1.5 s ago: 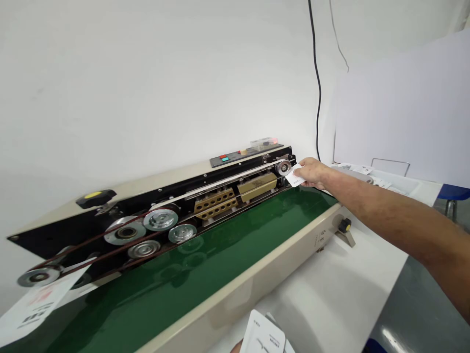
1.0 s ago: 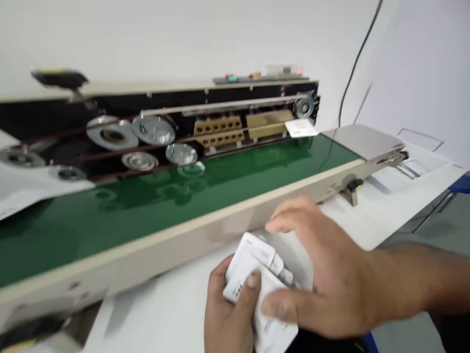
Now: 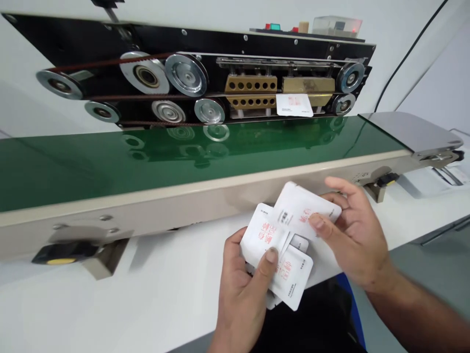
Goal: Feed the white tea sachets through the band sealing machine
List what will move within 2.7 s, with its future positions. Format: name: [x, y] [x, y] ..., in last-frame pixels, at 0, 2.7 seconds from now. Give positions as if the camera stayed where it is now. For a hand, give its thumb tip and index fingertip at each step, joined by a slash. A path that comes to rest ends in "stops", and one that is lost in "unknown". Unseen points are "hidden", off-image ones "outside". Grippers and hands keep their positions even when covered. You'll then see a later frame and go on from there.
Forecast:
white tea sachet with red print: [305, 213] [346, 96]
right hand: [312, 216]/[323, 185] [345, 135]/[360, 105]

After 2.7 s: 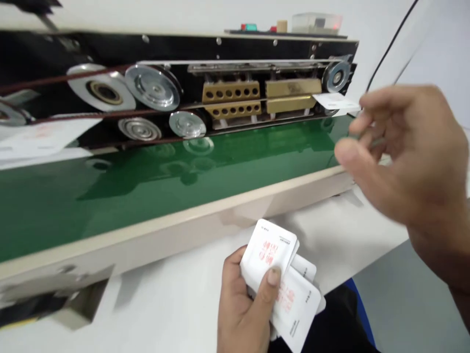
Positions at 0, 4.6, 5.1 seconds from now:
stack of white tea sachets: [283, 282] [293, 289] [287, 294]
left hand: [275, 257]/[255, 249] [293, 283]/[265, 257] [288, 282]/[258, 261]

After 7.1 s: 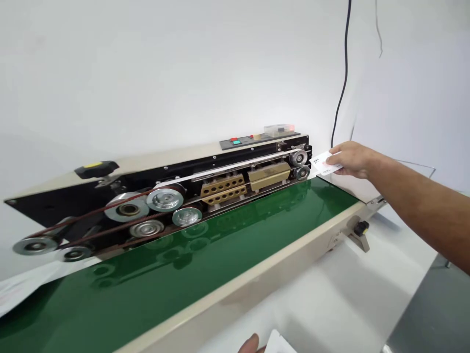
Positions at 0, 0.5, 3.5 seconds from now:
white tea sachet with red print: [325, 164] [303, 176] [303, 176]
white tea sachet with red print: hidden outside [305, 171]
right hand: [325, 164]/[324, 158] [307, 171]/[311, 147] [310, 169]/[314, 152]

